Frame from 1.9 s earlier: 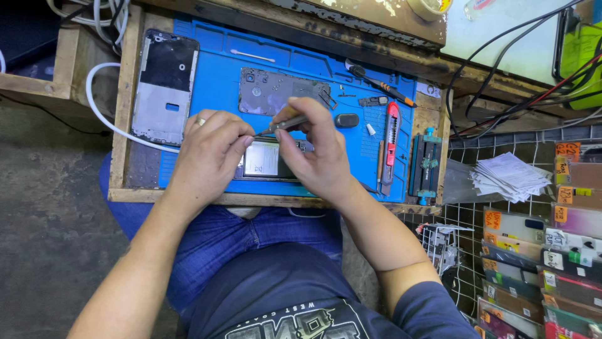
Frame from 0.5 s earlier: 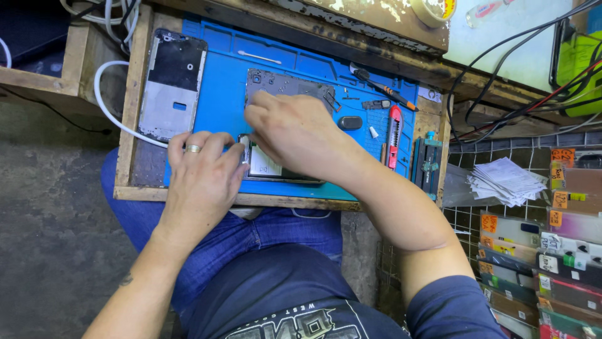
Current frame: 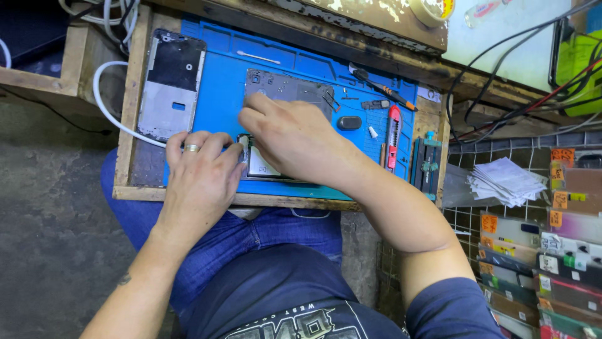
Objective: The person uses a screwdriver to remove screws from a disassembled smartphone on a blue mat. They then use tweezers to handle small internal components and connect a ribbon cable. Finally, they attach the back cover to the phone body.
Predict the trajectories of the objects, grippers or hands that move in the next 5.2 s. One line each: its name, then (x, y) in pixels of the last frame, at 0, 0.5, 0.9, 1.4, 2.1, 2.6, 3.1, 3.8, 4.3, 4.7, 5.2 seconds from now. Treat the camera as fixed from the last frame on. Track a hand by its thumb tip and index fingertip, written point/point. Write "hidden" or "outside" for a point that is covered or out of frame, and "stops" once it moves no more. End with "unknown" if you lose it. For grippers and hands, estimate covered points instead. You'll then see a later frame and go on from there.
silver precision screwdriver: hidden hidden hidden (354, 112) (361, 113) (323, 135) (317, 140) (315, 144) (313, 143) (284, 137) (263, 133)
left hand: (243, 169)/(243, 146) (239, 161)/(240, 142) (240, 152)/(243, 133) (285, 99)/(283, 103) (288, 93)/(281, 95) (263, 137)/(267, 143) (258, 141)/(264, 148) (258, 141)/(263, 149) (261, 141)/(266, 148) (247, 156)/(252, 147) (228, 157)/(242, 142)
right hand: (253, 140)/(254, 129) (254, 141)/(259, 125) (267, 135)/(260, 123) (352, 114)/(357, 112) (354, 115)/(363, 112) (320, 143)/(360, 117) (315, 148)/(350, 124) (313, 153)/(349, 130) (311, 151)/(343, 128) (277, 145)/(287, 117) (259, 141)/(258, 119)

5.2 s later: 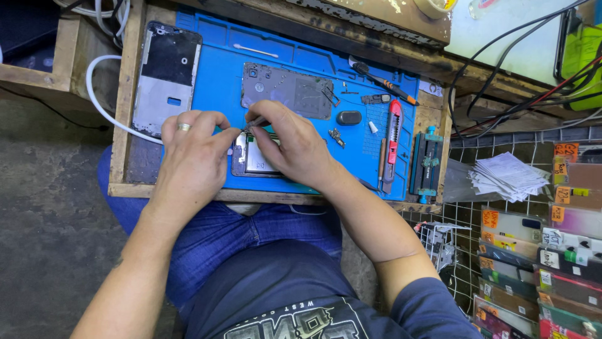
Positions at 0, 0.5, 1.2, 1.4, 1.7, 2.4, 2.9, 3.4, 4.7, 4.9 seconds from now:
silver precision screwdriver: (258, 123) hidden hidden hidden hidden (257, 112) (365, 95) (351, 106) (301, 145) (299, 145)
left hand: (223, 148)/(237, 133) (220, 147)/(232, 130) (222, 149)/(224, 134) (222, 148)/(223, 133) (221, 147)/(223, 133) (234, 156)/(237, 143) (282, 84)/(278, 82) (270, 95)/(265, 97) (251, 143)/(258, 150) (251, 144)/(257, 149)
right hand: (253, 132)/(252, 108) (244, 135)/(252, 125) (247, 127)/(244, 118) (241, 138)/(235, 125) (242, 127)/(239, 117) (259, 120)/(259, 106) (362, 94)/(368, 91) (345, 108)/(371, 96) (298, 153)/(332, 129) (295, 154)/(329, 129)

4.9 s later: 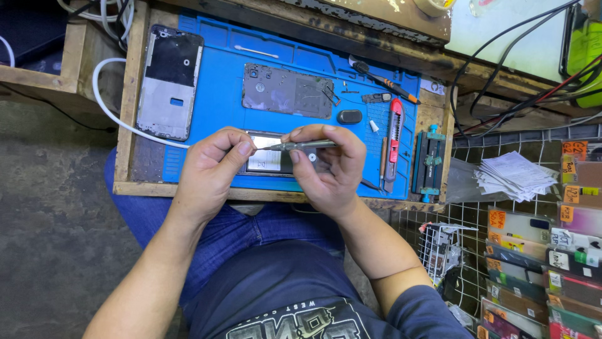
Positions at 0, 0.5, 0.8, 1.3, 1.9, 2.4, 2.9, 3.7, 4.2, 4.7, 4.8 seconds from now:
silver precision screwdriver: (296, 146) (296, 152) (296, 152) (294, 150) (261, 148) (251, 154) hidden hidden hidden hidden hidden
left hand: (249, 145)/(255, 150) (247, 145)/(254, 150) (246, 146)/(255, 150) (250, 147)/(256, 151) (234, 172)/(245, 155) (229, 177)/(241, 155) (232, 176)/(227, 149) (231, 181)/(230, 157) (230, 173)/(228, 151) (235, 134)/(234, 116) (239, 123)/(238, 107)
right hand: (292, 156)/(325, 130) (293, 159)/(326, 140) (293, 159)/(328, 140) (289, 158)/(319, 136) (260, 157)/(261, 134) (255, 161)/(251, 143) (249, 165)/(255, 159) (249, 160)/(248, 150) (251, 164)/(250, 153) (255, 169)/(255, 161) (250, 166)/(255, 160)

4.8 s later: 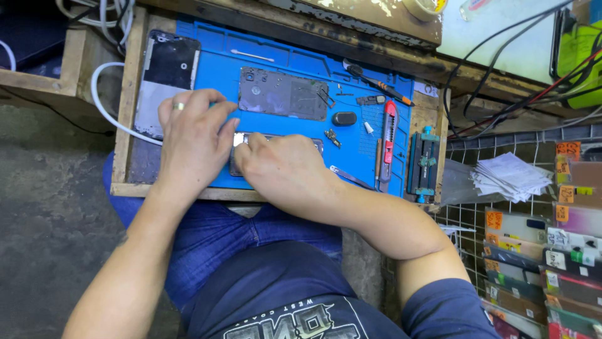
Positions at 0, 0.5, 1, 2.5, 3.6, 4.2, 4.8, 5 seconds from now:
silver precision screwdriver: hidden (319, 125) (343, 127) (286, 127) (261, 135) (249, 142) stops
left hand: (235, 125)/(234, 108) (279, 93)/(281, 84) (282, 94)/(277, 93) (243, 143)/(240, 139) (237, 154)/(236, 148) (225, 161)/(236, 144) (216, 158)/(216, 145) (221, 163)/(220, 148)
right hand: (245, 166)/(250, 160) (320, 132)/(321, 123) (338, 127)/(356, 121) (285, 136)/(311, 100) (258, 143)/(267, 114) (249, 149)/(248, 129) (244, 156)/(244, 145) (256, 147)/(258, 138)

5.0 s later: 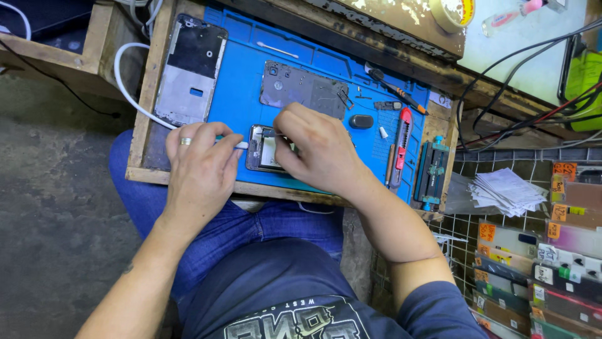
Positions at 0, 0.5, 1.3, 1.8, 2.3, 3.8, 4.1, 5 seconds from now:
silver precision screwdriver: (274, 135) (271, 139) (271, 141) hidden hidden (286, 119) (362, 108) (372, 116)
left hand: (240, 155)/(240, 140) (245, 164)/(247, 144) (245, 163)/(248, 143) (246, 162)/(242, 141) (245, 162)/(241, 141) (245, 151)/(243, 130) (270, 115)/(270, 100) (309, 78)/(304, 77)
right hand: (280, 142)/(282, 133) (279, 144)/(282, 138) (277, 146)/(280, 140) (256, 142)/(268, 135) (258, 141)/(262, 133) (294, 129)/(293, 116) (359, 115)/(364, 108) (370, 121)/(377, 116)

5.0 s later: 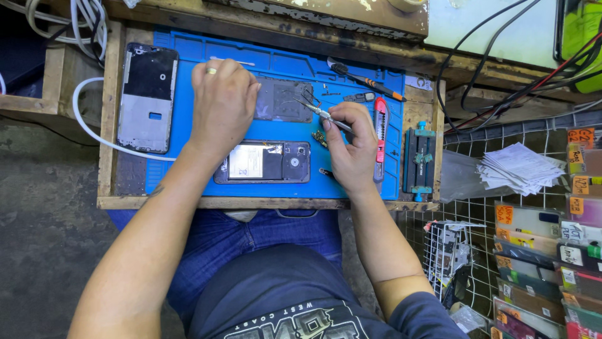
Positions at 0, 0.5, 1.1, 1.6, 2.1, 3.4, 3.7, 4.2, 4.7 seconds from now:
silver precision screwdriver: (327, 117) (296, 130) (255, 156) (253, 165) (254, 177) (230, 167) (222, 164) (209, 169) hidden
left hand: (259, 87)/(254, 87) (226, 135)/(225, 134) (207, 166)/(204, 162) (198, 174)/(191, 155) (203, 179)/(202, 164) (210, 184)/(209, 169) (206, 184)/(205, 161) (208, 186)/(204, 163) (198, 188)/(189, 167)
right hand: (326, 122)/(332, 117) (291, 136)/(312, 120) (255, 163)/(267, 144) (256, 171)/(267, 153) (256, 183)/(274, 161) (232, 174)/(234, 151) (224, 168)/(219, 151) (215, 179)/(205, 166) (198, 175)/(206, 168)

